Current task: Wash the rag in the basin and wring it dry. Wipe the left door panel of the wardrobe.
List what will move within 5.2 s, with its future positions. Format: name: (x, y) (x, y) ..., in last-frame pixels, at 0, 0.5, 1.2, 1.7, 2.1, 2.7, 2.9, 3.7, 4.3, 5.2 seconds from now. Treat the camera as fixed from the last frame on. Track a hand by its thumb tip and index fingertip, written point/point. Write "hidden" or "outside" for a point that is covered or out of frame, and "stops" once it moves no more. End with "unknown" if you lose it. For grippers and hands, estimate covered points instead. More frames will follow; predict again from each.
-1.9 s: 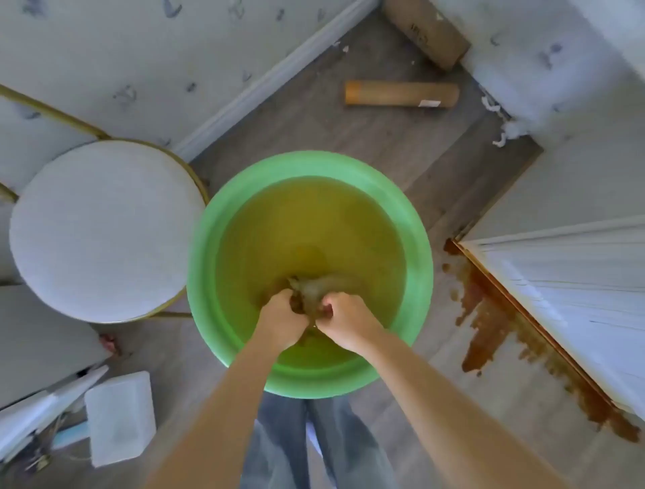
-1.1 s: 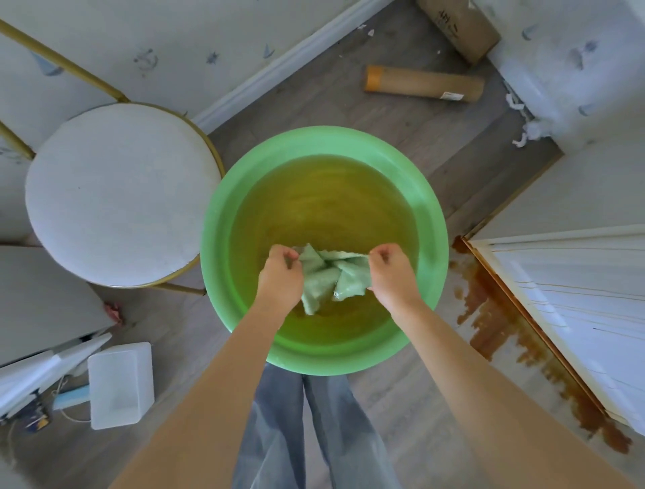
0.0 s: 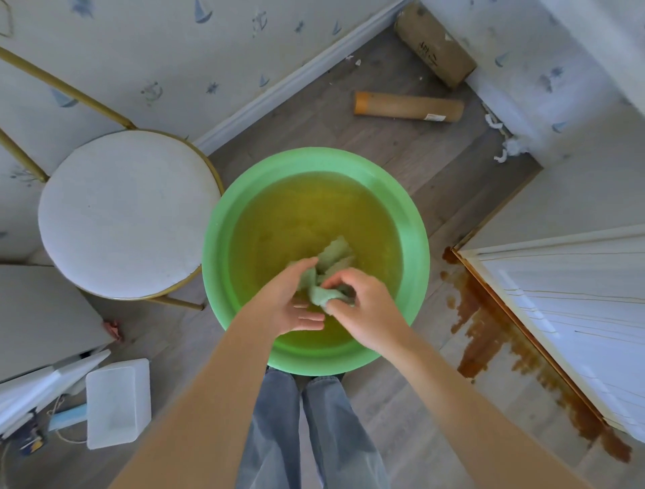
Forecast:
green cleaning rag: (329, 277) (330, 275) (330, 260) hidden hidden hidden hidden outside hidden hidden
left hand: (324, 265)/(319, 280) (323, 273)/(334, 261) (362, 291)/(366, 286) (350, 304)/(350, 298) (339, 293)/(345, 299) (338, 315)/(344, 319) (339, 312)/(344, 319) outside/(332, 70) unknown
right hand: (324, 299)/(317, 294) (345, 246)/(332, 243) (305, 222)/(296, 226) (315, 214)/(325, 250) (335, 237)/(339, 258) (348, 260)/(340, 280) (346, 260)/(344, 280) unknown

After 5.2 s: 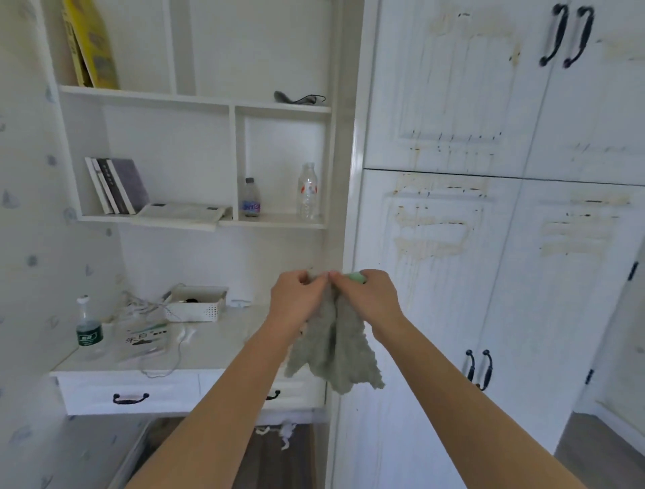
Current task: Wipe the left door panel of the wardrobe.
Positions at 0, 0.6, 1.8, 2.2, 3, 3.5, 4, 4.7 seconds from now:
green cleaning rag: (335, 338) (396, 315) (479, 273) (471, 251) (441, 114) (438, 29) (481, 6) (514, 26)
left hand: (326, 272)/(316, 291) (393, 257)/(403, 263) (465, 254)/(466, 253) (449, 238)/(429, 230) (430, 95)/(435, 91) (413, 27)/(416, 19) (444, 23)/outside (430, 39)/(426, 13)
right hand: (333, 271)/(351, 292) (392, 268)/(393, 248) (500, 255)/(499, 237) (495, 232)/(490, 218) (467, 84)/(463, 80) (417, 41)/(423, 5) (467, 14)/outside (496, 31)/outside

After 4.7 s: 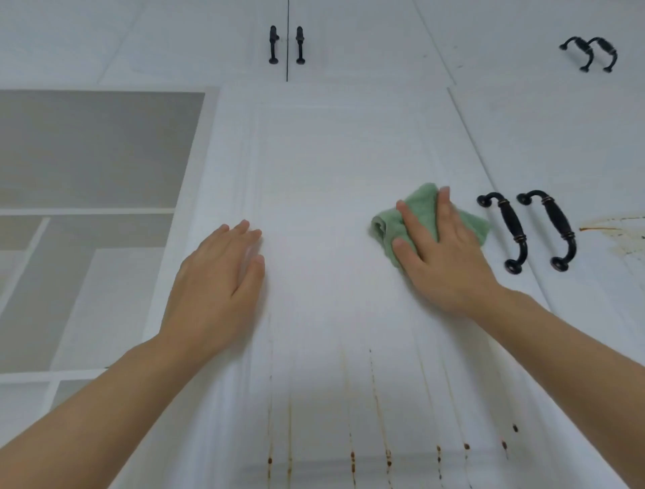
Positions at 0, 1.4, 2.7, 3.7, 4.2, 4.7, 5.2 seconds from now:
green cleaning rag: (423, 224) (310, 273) (474, 384) (366, 351) (259, 468) (529, 488) (321, 467)
left hand: (257, 255)/(260, 224) (196, 342)/(224, 294) (361, 348)/(348, 299) (212, 433)/(229, 372) (196, 453)/(219, 377) (212, 453)/(224, 383) (219, 455)/(227, 380)
right hand: (396, 233)/(401, 195) (283, 290)/(299, 239) (453, 426)/(442, 349) (333, 393)/(337, 318) outside/(209, 455) outside/(464, 454) outside/(270, 469)

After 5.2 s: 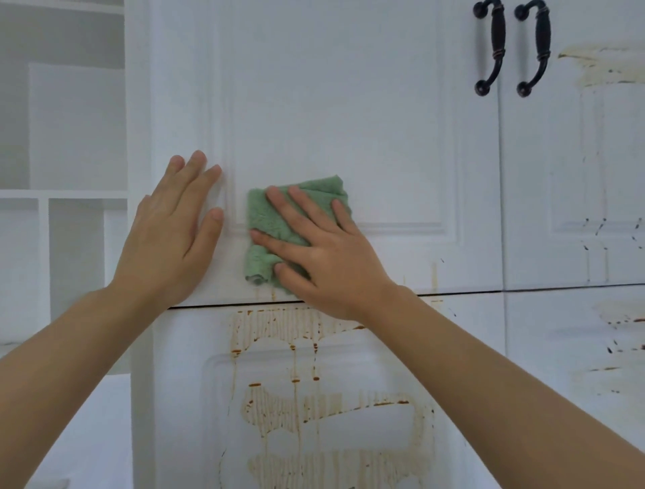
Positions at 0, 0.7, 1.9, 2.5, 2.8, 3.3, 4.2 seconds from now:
green cleaning rag: (294, 228) (425, 263) (251, 329) (415, 314) (459, 314) (402, 226) (237, 264)
left hand: (217, 205)/(215, 165) (242, 235)/(242, 190) (235, 296)/(240, 252) (349, 271)/(347, 230) (358, 273)/(355, 233) (257, 249)/(260, 210) (170, 250)/(175, 201)
right hand: (277, 261)/(256, 230) (390, 292)/(404, 240) (236, 366)/(222, 323) (398, 346)/(383, 302) (441, 341)/(433, 295) (373, 252)/(380, 202) (212, 300)/(206, 248)

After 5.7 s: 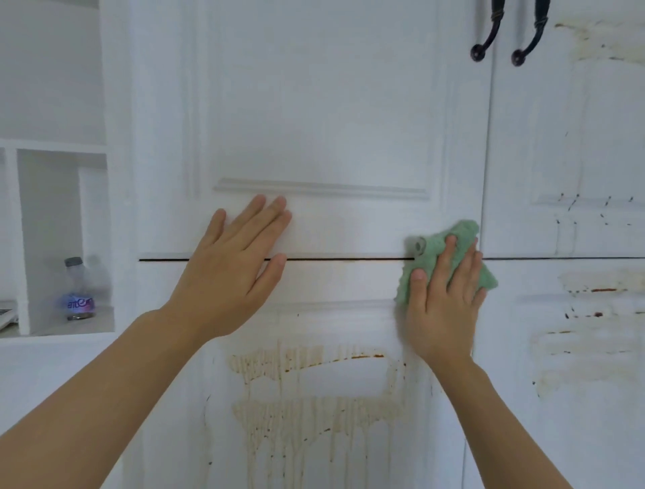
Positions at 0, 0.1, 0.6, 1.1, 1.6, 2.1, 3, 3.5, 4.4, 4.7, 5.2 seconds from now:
green cleaning rag: (443, 262) (438, 263) (419, 280) (337, 278) (433, 302) (253, 334) (452, 259) (325, 283) (439, 455) outside outside
left hand: (282, 250)/(287, 206) (279, 248)/(287, 207) (279, 248)/(286, 210) (280, 249)/(286, 210) (218, 260)/(226, 214) (200, 277)/(205, 227) (302, 250)/(304, 211) (298, 250)/(303, 214) (390, 396)/(404, 422) (329, 466)/outside outside
right hand: (422, 269)/(456, 237) (416, 266)/(455, 241) (395, 297)/(416, 257) (321, 295)/(321, 258) (414, 302)/(445, 272) (226, 365)/(240, 324) (429, 270)/(453, 231) (309, 305)/(308, 265) (456, 416)/(460, 474) outside outside

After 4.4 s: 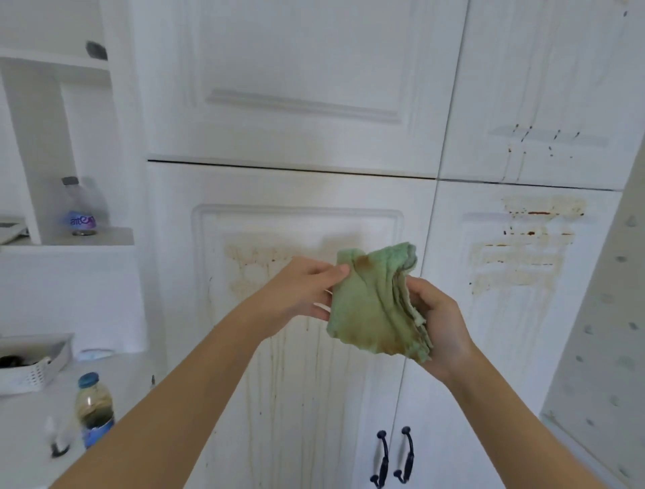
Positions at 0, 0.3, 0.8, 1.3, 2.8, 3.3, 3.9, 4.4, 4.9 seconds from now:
green cleaning rag: (378, 300) (321, 363) (296, 427) (318, 383) (275, 184) (409, 189) (411, 185) (297, 261) (239, 310)
left hand: (348, 266)/(358, 287) (302, 314)/(306, 337) (298, 365)/(311, 388) (302, 339)/(323, 347) (245, 151)/(246, 162) (315, 166)/(320, 150) (306, 166)/(315, 142) (185, 213)/(185, 176) (167, 268)/(163, 219)
right hand: (394, 278)/(386, 300) (360, 338)/(329, 341) (335, 365)/(307, 368) (351, 347)/(338, 348) (239, 199)/(262, 156) (394, 198)/(429, 169) (395, 191)/(429, 163) (283, 280)/(287, 238) (227, 331)/(215, 294)

